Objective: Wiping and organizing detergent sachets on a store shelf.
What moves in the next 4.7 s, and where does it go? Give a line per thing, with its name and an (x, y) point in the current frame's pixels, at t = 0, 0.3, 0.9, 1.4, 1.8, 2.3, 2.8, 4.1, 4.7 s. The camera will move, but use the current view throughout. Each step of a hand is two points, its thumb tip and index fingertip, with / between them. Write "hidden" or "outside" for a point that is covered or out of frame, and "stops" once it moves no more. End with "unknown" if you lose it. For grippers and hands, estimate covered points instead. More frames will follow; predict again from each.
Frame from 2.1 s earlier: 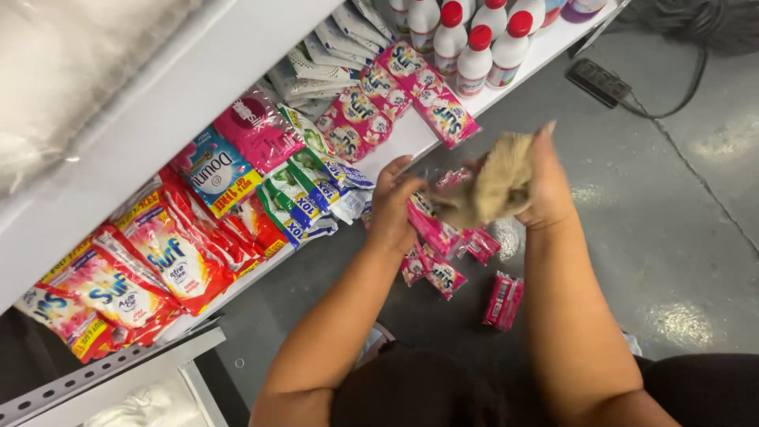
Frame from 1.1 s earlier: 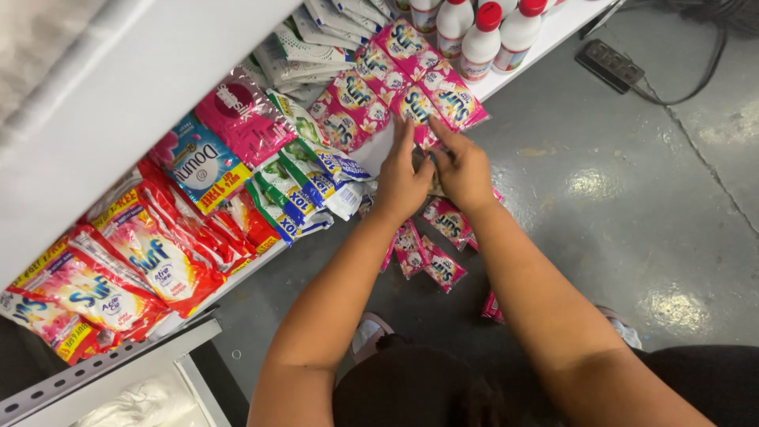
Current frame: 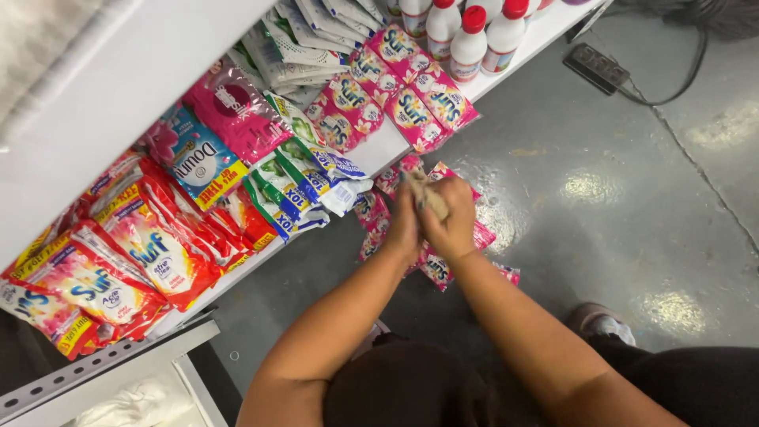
beige cleaning cloth: (429, 198) (471, 146) (441, 206) (420, 211) (452, 210) (473, 201) (458, 197) (443, 130) (444, 236)
pink Surf sachet: (417, 202) (438, 182) (392, 159) (388, 144) (391, 130) stops
pink Surf sachet: hidden hidden hidden hidden hidden hidden hidden (423, 197) (382, 155)
left hand: (411, 166)/(418, 171) (447, 199)/(446, 208) (382, 160)/(386, 161) (398, 173)/(365, 141) (391, 165)/(354, 139) (436, 227)/(433, 215) (439, 222)/(430, 200) (398, 148)/(423, 143) (326, 127)/(347, 121)
right hand: (419, 203)/(425, 188) (466, 167)/(457, 165) (452, 177)/(441, 176) (412, 184)/(413, 180) (442, 175)/(441, 174) (441, 204)/(452, 174) (446, 200)/(471, 174) (449, 111)/(438, 100) (419, 195)/(409, 132)

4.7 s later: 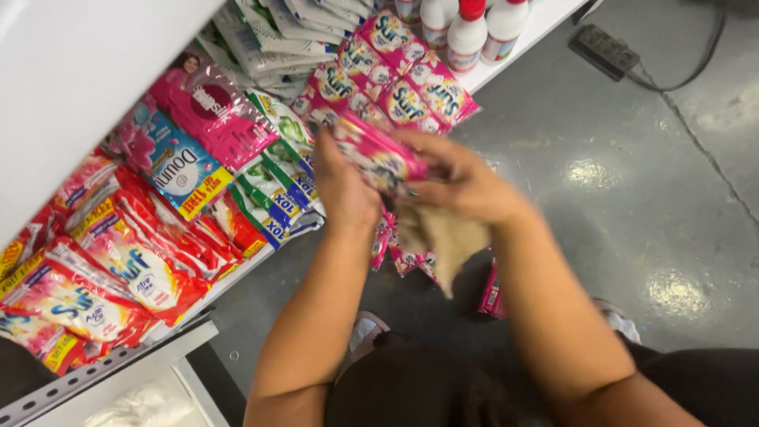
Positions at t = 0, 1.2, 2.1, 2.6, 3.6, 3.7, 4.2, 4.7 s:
beige cleaning cloth: (444, 237) (384, 207) (520, 139) (428, 174) (475, 107) (439, 109) (420, 228) (393, 177)
pink Surf sachet: (377, 152) (359, 148) (366, 144) stops
pink Surf sachet: hidden hidden (382, 215) hidden hidden hidden (344, 136) (332, 103)
left hand: (316, 124)/(339, 116) (310, 149)/(310, 136) (394, 247)/(369, 226) (400, 169)/(426, 173) (462, 150)/(448, 115) (431, 151)/(432, 134) (335, 129)/(317, 115) (288, 65)/(318, 67)
right hand: (417, 195)/(405, 127) (377, 170)/(367, 135) (496, 140)/(484, 131) (427, 196)/(418, 156) (499, 109)/(448, 99) (451, 110)/(440, 73) (417, 171)/(400, 126) (342, 121)/(346, 114)

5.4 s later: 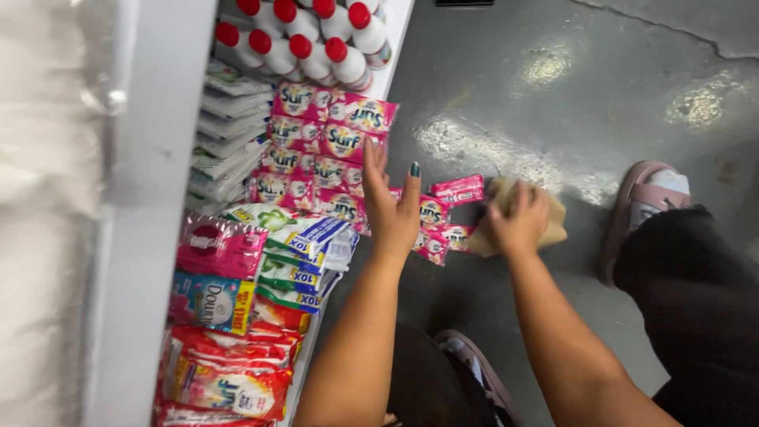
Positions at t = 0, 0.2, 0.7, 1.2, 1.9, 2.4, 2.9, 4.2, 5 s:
beige cleaning cloth: (519, 216) (508, 218) (417, 162) (341, 154) (360, 208) (356, 188) (482, 178) (393, 158) (342, 174)
pink Surf sachet: (459, 188) (438, 177) (374, 147) (345, 155) (310, 163) (296, 149) (286, 145) stops
pink Surf sachet: (458, 190) (458, 190) (458, 190) (458, 190) (458, 190) (458, 190) (439, 175) (365, 157) (291, 118)
left hand: (412, 170)/(365, 137) (442, 172)/(409, 130) (370, 154)/(378, 141) (327, 172)/(343, 157) (298, 166)/(281, 168) (292, 153)/(271, 149) (384, 151)/(367, 118) (382, 174)/(363, 149) (302, 156)/(298, 151)
right hand: (496, 205)/(517, 179) (492, 222)/(504, 193) (421, 194)/(408, 170) (344, 192)/(324, 139) (332, 165)/(334, 161) (337, 141)/(345, 144) (457, 202)/(446, 166) (377, 126)/(377, 115) (319, 123)/(317, 114)

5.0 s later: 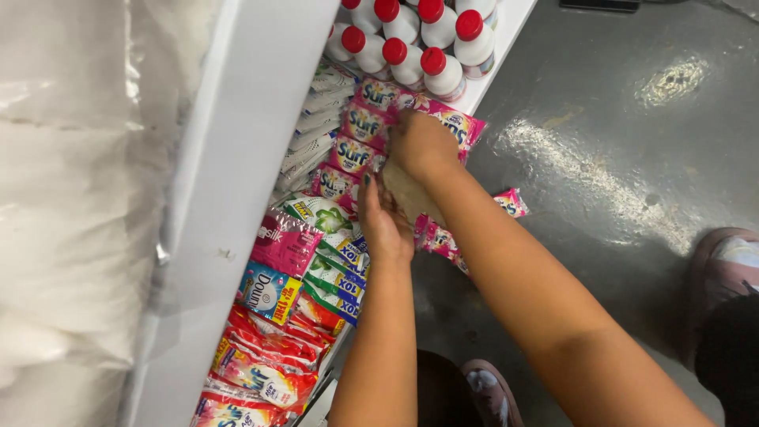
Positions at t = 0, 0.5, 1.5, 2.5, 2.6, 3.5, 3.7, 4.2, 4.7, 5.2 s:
beige cleaning cloth: (407, 192) (512, 187) (511, 198) (495, 226) (482, 243) (481, 138) (484, 132) (466, 121) (464, 169) (526, 228)
pink Surf sachet: (510, 204) (486, 210) hidden (399, 202) (409, 190) (368, 94) (369, 94) (375, 87) (364, 95) (364, 95)
left hand: (370, 175)/(367, 164) (412, 172)/(392, 154) (513, 225)/(509, 214) (361, 186)/(368, 176) (377, 181)/(382, 171) (421, 196)/(384, 153) (425, 191)/(386, 155) (427, 192)/(390, 162) (428, 196)/(399, 155) (463, 242)/(456, 238)
right hand: (394, 135)/(393, 124) (507, 205)/(516, 160) (530, 133)/(568, 93) (496, 190)/(462, 181) (470, 219)/(450, 171) (400, 130)/(390, 87) (397, 131)/(395, 85) (388, 135)/(358, 77) (457, 138)/(451, 122) (471, 234)/(480, 227)

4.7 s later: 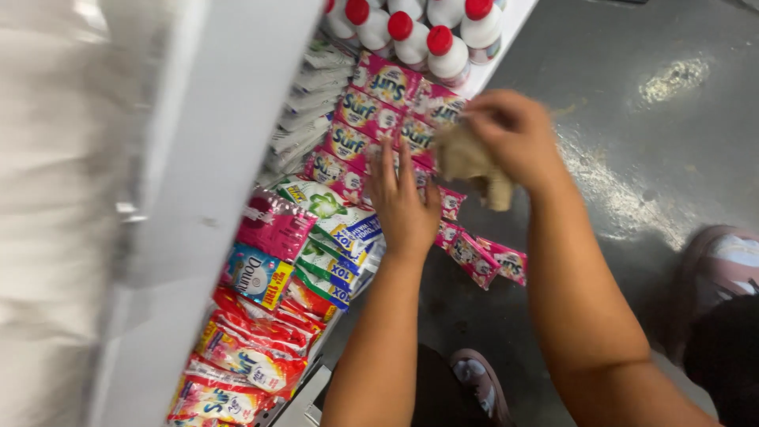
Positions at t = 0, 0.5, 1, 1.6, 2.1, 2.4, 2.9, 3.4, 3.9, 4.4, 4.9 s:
beige cleaning cloth: (472, 160) (528, 223) (535, 205) (447, 152) (328, 273) (415, 287) (451, 157) (455, 165) (471, 182) (457, 185) (443, 191)
pink Surf sachet: (381, 197) (381, 197) (381, 197) (381, 197) (381, 197) (381, 197) (381, 197) (381, 197) (381, 197) (379, 194) (402, 217)
pink Surf sachet: (473, 257) (473, 257) (509, 202) (436, 213) (298, 290) (334, 247) (400, 109) (409, 115) (414, 132) (408, 126) (397, 126)
left hand: (434, 186)/(406, 142) (464, 234)/(457, 230) (499, 233)/(481, 222) (439, 211)/(444, 187) (264, 300)/(252, 281) (333, 263)/(328, 251) (402, 135)/(379, 130) (430, 223)/(426, 220) (369, 239)/(384, 235) (382, 232)/(386, 234) (403, 260)/(407, 255)
right hand: (467, 128)/(462, 111) (473, 226)/(483, 220) (514, 234)/(510, 186) (451, 188)/(437, 142) (333, 264)/(319, 239) (383, 264)/(358, 230) (442, 122)/(433, 110) (428, 125)/(446, 115) (438, 143)/(448, 138) (420, 145)/(429, 125) (403, 156)/(404, 126)

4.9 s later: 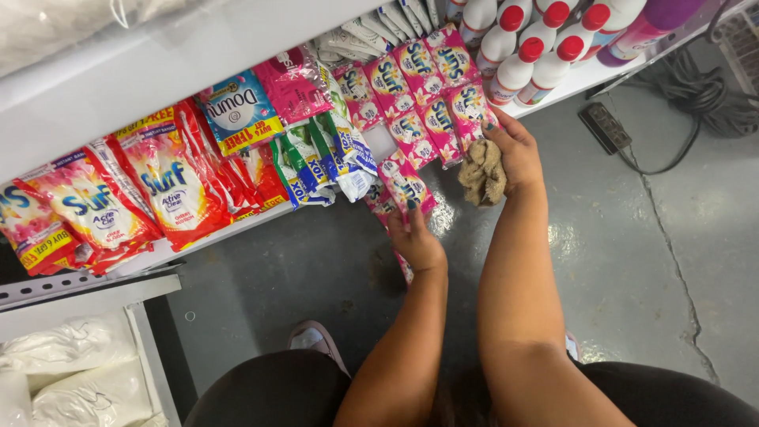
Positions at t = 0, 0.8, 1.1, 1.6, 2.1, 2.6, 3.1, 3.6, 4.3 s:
beige cleaning cloth: (482, 172) (476, 173) (473, 184) (491, 157) (500, 184) (531, 160) (554, 159) (525, 199) (513, 180)
pink Surf sachet: (406, 184) (412, 149) (411, 143) (418, 138) stops
pink Surf sachet: (472, 113) (462, 112) (446, 124) stops
pink Surf sachet: hidden hidden hidden (379, 198) (387, 191) (521, 189) (519, 162) (517, 129) (509, 113)
left hand: (410, 202)/(406, 205) (417, 170)/(405, 170) (415, 160)/(390, 153) (393, 202)/(353, 204) (399, 199)/(377, 186) (513, 176)/(508, 187) (521, 124)/(507, 96) (484, 113)/(462, 90) (382, 90)/(396, 98)
right hand: (485, 124)/(494, 109) (474, 129)/(476, 111) (468, 144)/(462, 122) (555, 146)/(524, 121) (538, 168)/(534, 160) (553, 155)/(546, 145) (595, 126)/(579, 128) (546, 136)/(547, 126) (515, 130)/(527, 110)

